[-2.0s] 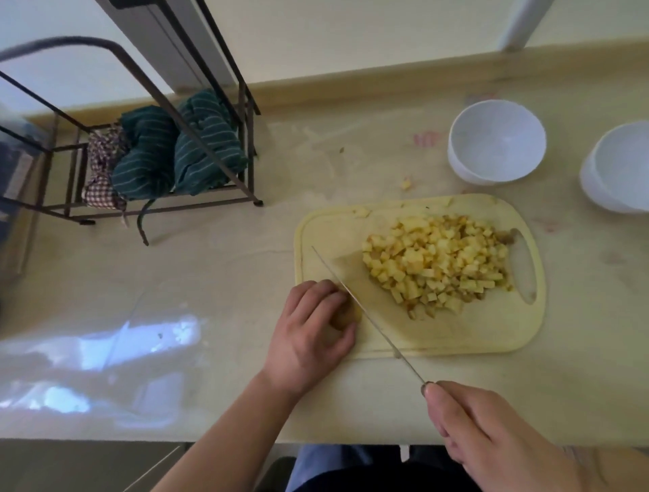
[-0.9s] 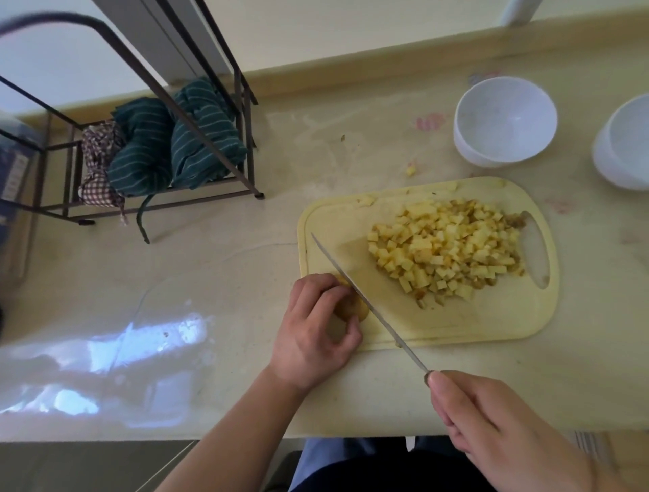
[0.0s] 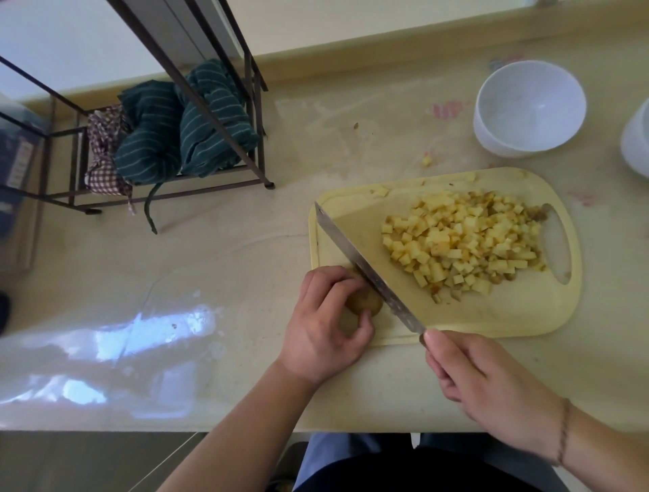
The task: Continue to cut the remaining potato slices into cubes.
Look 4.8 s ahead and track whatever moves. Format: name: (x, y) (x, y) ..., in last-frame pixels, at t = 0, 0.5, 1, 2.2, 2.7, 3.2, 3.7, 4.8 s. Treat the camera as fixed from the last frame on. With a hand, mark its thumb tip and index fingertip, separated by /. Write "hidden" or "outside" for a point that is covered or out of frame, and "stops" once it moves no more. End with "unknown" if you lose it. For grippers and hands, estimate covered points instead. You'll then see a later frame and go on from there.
cleaver with wooden handle: (385, 291) (388, 311) (389, 319) (377, 318) (362, 293) (366, 288) (360, 294) (437, 299)
potato end piece with brown skin: (362, 298) (358, 300) (357, 302) (351, 308) (350, 308) (351, 300) (352, 299) (359, 254)
curved yellow potato slice: hidden hidden hidden hidden hidden hidden (362, 282) (442, 284)
narrow yellow potato slice: hidden hidden hidden (360, 296) (387, 321) stops
yellow potato slice: hidden hidden hidden hidden hidden hidden (369, 296) (451, 303)
left hand: (362, 303)/(356, 282) (357, 301)/(353, 286) (358, 303)/(354, 288) (353, 302)/(351, 296) (351, 300)/(349, 300) (350, 306)/(345, 302) (349, 307)/(345, 298) (350, 264)/(358, 234)
right hand: (423, 326)/(452, 376) (444, 368)/(465, 400) (439, 374)/(451, 403) (427, 373)/(439, 407) (401, 333)/(429, 375) (402, 329)/(432, 367) (398, 340)/(423, 370) (504, 384)/(507, 397)

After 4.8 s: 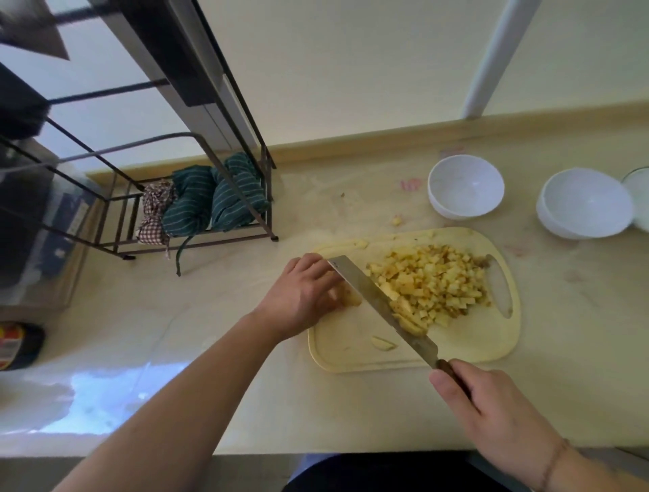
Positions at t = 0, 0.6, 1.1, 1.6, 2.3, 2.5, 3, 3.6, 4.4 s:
cleaver with wooden handle: (399, 323) (365, 370) (372, 372) (457, 395) (453, 374) (433, 384) (442, 395) (427, 376) (431, 373)
curved yellow potato slice: (404, 312) (371, 341) (365, 334) (349, 310) stops
yellow potato slice: (409, 326) (367, 354) (364, 346) (341, 316) (381, 346) (384, 346) (396, 340) (390, 344) (400, 344)
left hand: (337, 301)/(343, 277) (373, 369)/(364, 334) (365, 351)/(351, 339) (340, 311)/(341, 297) (377, 349)/(372, 341) (383, 350)/(381, 347) (388, 347)/(389, 340) (386, 351)/(386, 344) (394, 346)/(394, 341)
right hand: (442, 380)/(457, 403) (386, 394)/(422, 401) (397, 402)/(434, 403) (509, 438)/(540, 431) (506, 442)/(519, 472) (489, 448)/(488, 468) (496, 451)/(494, 485) (467, 428)/(483, 472) (470, 426)/(486, 468)

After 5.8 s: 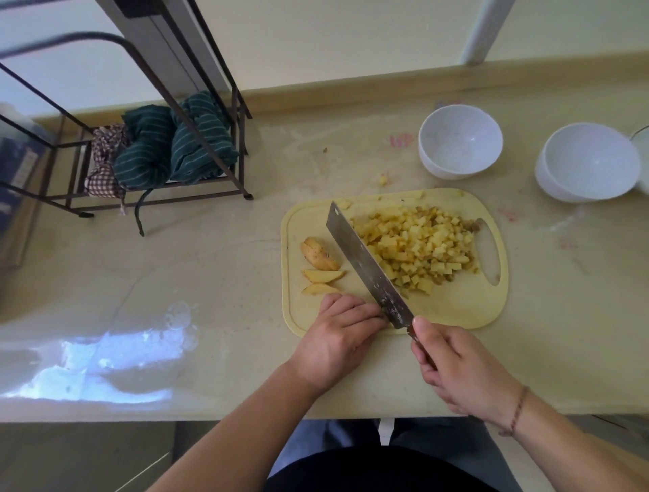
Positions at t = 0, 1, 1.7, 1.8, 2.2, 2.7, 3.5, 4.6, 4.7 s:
cleaver with wooden handle: (381, 287) (384, 304) (375, 278) (379, 273) (413, 260) (401, 293) (391, 319) stops
potato end piece with brown skin: (319, 255) (319, 255) (319, 255) (319, 255) (319, 255) (319, 255) (319, 255) (315, 232) (309, 225)
curved yellow potato slice: (323, 276) (323, 276) (323, 276) (323, 276) (331, 275) (326, 286) (328, 285) (331, 242) (329, 238)
narrow yellow potato slice: (319, 289) (319, 289) (319, 289) (319, 289) (326, 295) (334, 303) (354, 300) (356, 294) (356, 294)
yellow potato slice: (387, 324) (374, 304) hidden hidden hidden hidden hidden hidden hidden
left hand: (377, 318)/(381, 316) (367, 303)/(365, 302) (365, 301)/(366, 304) (365, 297)/(367, 300) (323, 280)/(334, 273) (324, 294)/(315, 278) (356, 311)/(355, 307) (328, 250)/(322, 224) (328, 247)/(317, 223)
right hand: (411, 315)/(424, 357) (419, 348)/(434, 390) (404, 308)/(423, 355) (412, 311)/(429, 352) (457, 310)/(465, 356) (446, 345)/(457, 380) (424, 357)/(434, 409) (429, 361)/(440, 410) (427, 363)/(436, 411)

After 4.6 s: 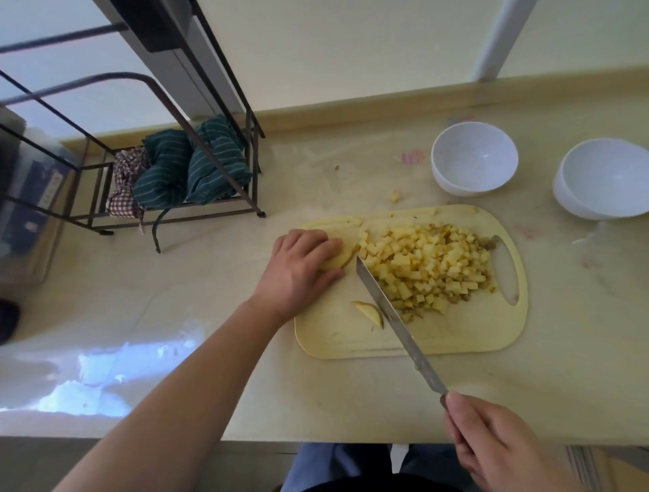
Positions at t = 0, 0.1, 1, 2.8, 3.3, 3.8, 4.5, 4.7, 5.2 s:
cleaver with wooden handle: (410, 343) (407, 342) (404, 359) (408, 351) hidden hidden (400, 355) (405, 360) (386, 325)
narrow yellow potato slice: (369, 312) (369, 312) (369, 317) (372, 322) hidden hidden (362, 317) (363, 315) (358, 323)
left hand: (340, 268)/(334, 241) (341, 265)/(329, 241) (369, 326)/(366, 322) (399, 298)/(379, 316) unknown
right hand: (447, 387)/(458, 439) (444, 390)/(454, 439) (449, 416)/(470, 443) (435, 384)/(463, 424) unknown

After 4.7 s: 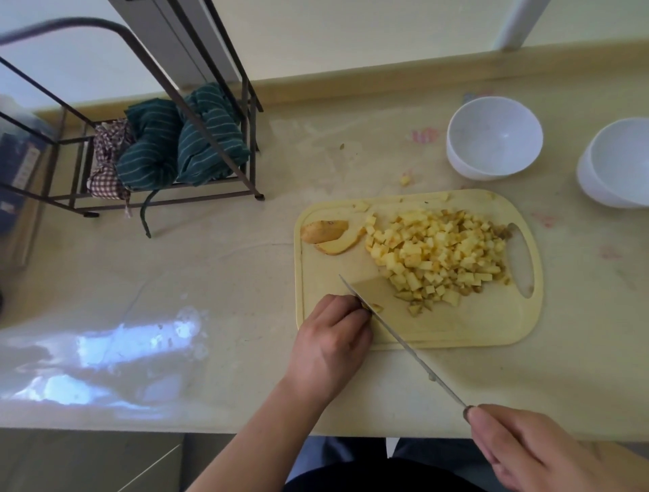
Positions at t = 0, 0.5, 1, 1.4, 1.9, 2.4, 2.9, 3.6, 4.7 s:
cleaver with wooden handle: (418, 359) (397, 320) (389, 349) (371, 335) (352, 347) (384, 334) (455, 307) (427, 313) (410, 316)
curved yellow potato slice: (342, 242) (342, 242) (342, 242) (342, 242) (342, 242) (342, 242) (350, 238) (327, 279) (356, 295)
left hand: (361, 313)/(364, 310) (356, 318)/(359, 314) (349, 320)/(350, 318) (348, 321)/(351, 317) (290, 343)/(293, 325) (295, 337)/(301, 320) (344, 262)/(338, 239) (340, 279)/(308, 267) (352, 304)/(348, 299)
right hand: (473, 408)/(482, 430) (437, 361)/(470, 401) (434, 394)/(470, 430) (408, 379)/(436, 403) (395, 396)/(424, 429) (429, 370)/(459, 411) (516, 361)/(524, 409) (473, 349)/(503, 388) (466, 336)/(509, 355)

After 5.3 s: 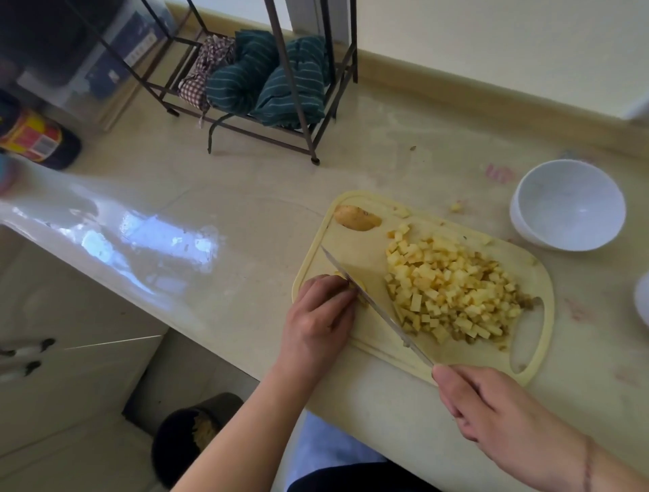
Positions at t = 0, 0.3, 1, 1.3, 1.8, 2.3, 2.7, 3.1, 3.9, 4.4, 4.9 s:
cleaver with wooden handle: (391, 324) (371, 303) (440, 345) (410, 359) (398, 356) (420, 313) (429, 271) (440, 258) (430, 274) (405, 340) (397, 340)
curved yellow potato slice: (353, 287) (354, 289) (358, 296) (357, 293) (357, 288) (370, 322) (372, 360) (374, 335) (360, 300) (353, 287) (350, 286)
left hand: (348, 293)/(350, 288) (346, 293)/(349, 288) (353, 298)/(360, 282) (354, 294)/(351, 290) (355, 280)/(361, 265) (376, 326)/(373, 325) (387, 362)/(387, 356) (384, 332)/(386, 335) (361, 300)/(364, 284) (351, 289)/(348, 274) (341, 276)/(344, 268)
right hand: (434, 364)/(467, 406) (408, 341)/(435, 381) (479, 398)/(486, 459) (437, 408)/(442, 460) (420, 391)/(425, 446) (383, 391)/(419, 419) (390, 334)/(397, 352) (404, 321)/(412, 348) (403, 327)/(404, 345) (394, 417)/(400, 432) (391, 417)/(404, 428)

